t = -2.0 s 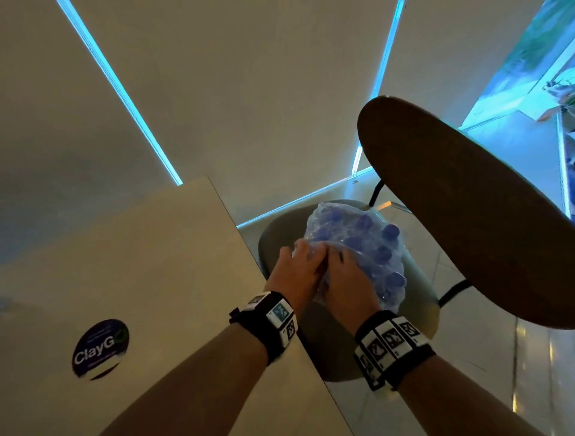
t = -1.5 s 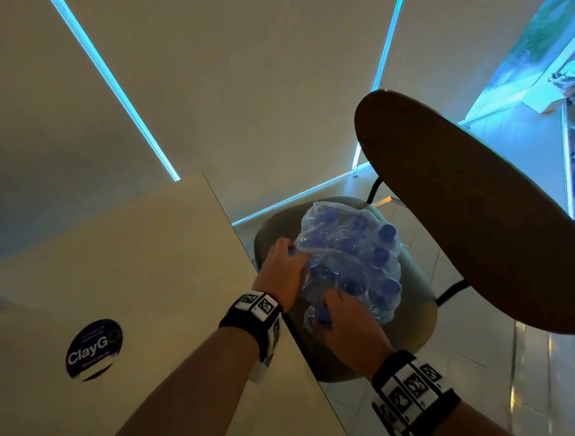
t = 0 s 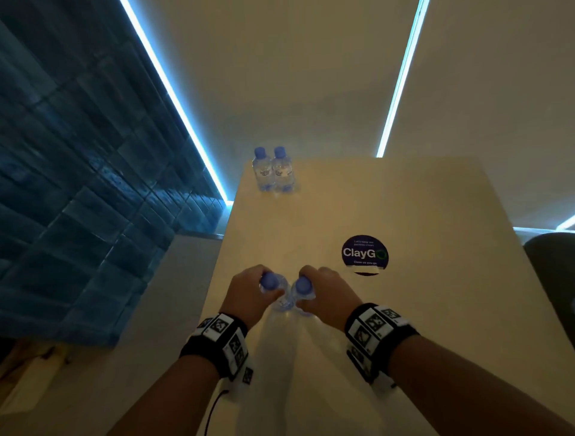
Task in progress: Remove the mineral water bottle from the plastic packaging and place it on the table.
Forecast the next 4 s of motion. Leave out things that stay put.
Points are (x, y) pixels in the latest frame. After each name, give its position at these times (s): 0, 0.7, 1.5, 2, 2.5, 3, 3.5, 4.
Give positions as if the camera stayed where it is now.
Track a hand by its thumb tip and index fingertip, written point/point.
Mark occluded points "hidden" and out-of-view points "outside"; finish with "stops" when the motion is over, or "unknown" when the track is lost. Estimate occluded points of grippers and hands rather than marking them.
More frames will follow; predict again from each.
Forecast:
small blue-capped water bottle: hidden hidden outside (562, 345) (299, 333) (273, 318) (271, 315) (266, 313)
small blue-capped water bottle: hidden hidden outside outside (412, 344) (305, 319) (306, 316) (312, 318)
left hand: (282, 293)/(273, 283) (448, 319)/(440, 313) outside (569, 350)/outside (304, 342)/(306, 321) (277, 321)/(270, 308) (277, 330)/(268, 303) outside
right hand: (300, 304)/(303, 284) (509, 334)/(520, 330) outside outside (408, 352)/(426, 347) (303, 316)/(311, 310) (328, 328)/(325, 306) outside

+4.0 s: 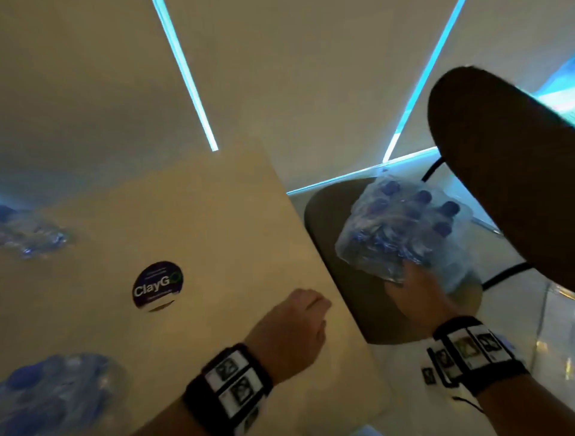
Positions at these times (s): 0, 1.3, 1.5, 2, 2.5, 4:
small blue-capped water bottle: hidden (194, 343) (131, 350) (97, 356) (90, 352) (90, 352)
small blue-capped water bottle: hidden (239, 327) (173, 333) (135, 336) stops
left hand: (319, 323)/(325, 306) (174, 348)/(182, 334) (115, 347)/(119, 331) (77, 355)/(80, 340) (290, 318)/(287, 299) (357, 272)/(351, 268)
right hand: (386, 284)/(396, 265) (239, 338)/(230, 325) (161, 341)/(158, 323) (111, 349)/(114, 323) (355, 282)/(365, 272) (383, 262)/(400, 279)

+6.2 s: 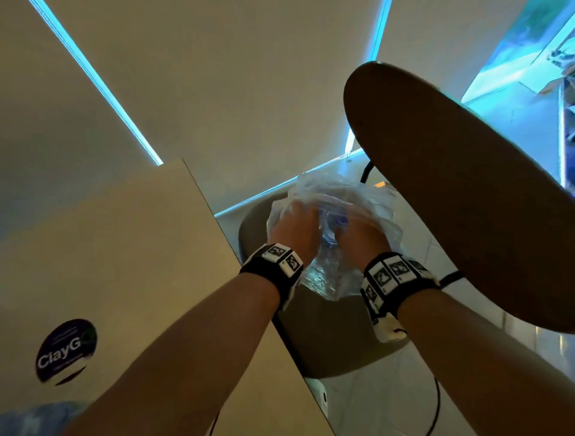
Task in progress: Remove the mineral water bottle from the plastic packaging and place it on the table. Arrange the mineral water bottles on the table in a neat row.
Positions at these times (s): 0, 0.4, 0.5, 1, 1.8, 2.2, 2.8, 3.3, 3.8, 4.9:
small blue-capped water bottle: hidden hidden hidden (230, 397) (47, 405) (45, 410) stops
left hand: (315, 230)/(315, 201) (307, 247)/(306, 246) (310, 274)/(310, 267) outside outside outside outside outside outside outside
right hand: (340, 229)/(343, 223) (323, 261)/(324, 253) (314, 239)/(312, 246) outside/(239, 401) outside/(18, 414) outside outside outside outside outside

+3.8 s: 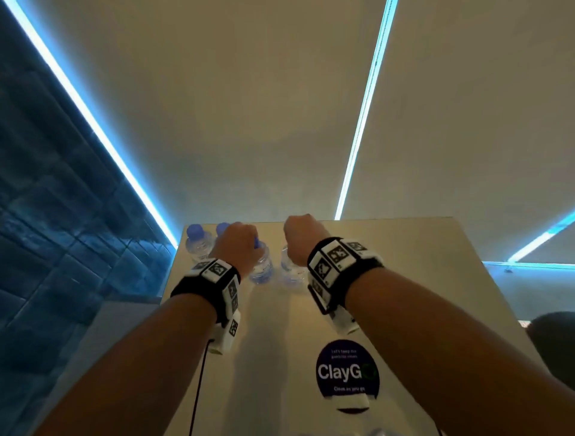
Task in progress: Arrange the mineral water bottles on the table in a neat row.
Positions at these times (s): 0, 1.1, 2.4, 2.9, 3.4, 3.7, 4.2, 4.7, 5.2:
small blue-capped water bottle: (260, 262) (255, 240) stops
small blue-capped water bottle: (293, 263) (285, 240) stops
small blue-capped water bottle: outside outside outside outside outside (230, 429) (269, 283) (265, 277) (270, 283)
small blue-capped water bottle: outside outside outside outside outside (298, 412) (300, 282) (296, 277) (303, 277)
small blue-capped water bottle: outside outside (199, 279) (199, 270) stops
small blue-capped water bottle: outside outside (227, 279) (232, 273) stops
left hand: (260, 245)/(254, 245) (265, 342)/(259, 320) (204, 270)/(189, 273) (206, 346)/(203, 318) outside (230, 435)/(218, 422) (275, 266)/(267, 263) (263, 264)/(257, 260) (268, 276)/(270, 261)
right hand: (294, 241)/(294, 241) (292, 295)/(293, 268) (222, 265)/(234, 269) (230, 340)/(244, 315) outside (296, 418)/(308, 401) (303, 263)/(313, 267) (290, 261)/(306, 262) (296, 271)/(307, 257)

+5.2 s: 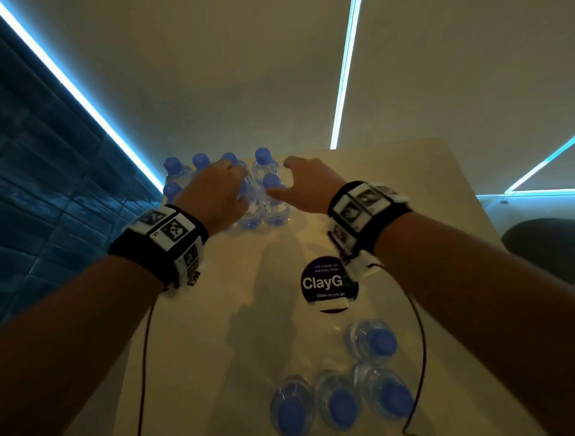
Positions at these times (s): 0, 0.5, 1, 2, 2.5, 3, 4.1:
small blue-capped water bottle: (250, 207) (246, 194) stops
small blue-capped water bottle: (293, 406) (293, 406) (293, 406) (293, 406) (293, 406) (306, 356) (306, 198)
small blue-capped water bottle: (339, 400) (339, 400) (339, 400) (339, 400) (339, 400) (358, 336) (333, 193)
small blue-capped water bottle: (385, 392) (379, 395) (396, 226) (322, 171) (326, 165) stops
small blue-capped water bottle: (371, 341) (381, 356) (340, 225) (299, 171) (301, 166) stops
left hand: (244, 196)/(245, 182) (387, 368)/(398, 345) (353, 216)/(347, 212) (302, 159)/(296, 147) (318, 373)/(313, 332) (304, 361)/(292, 362) (309, 175)/(302, 176)
right hand: (270, 189)/(283, 177) outside (411, 227)/(408, 218) (329, 155)/(322, 151) outside/(331, 390) (376, 336)/(363, 321) (339, 171)/(345, 176)

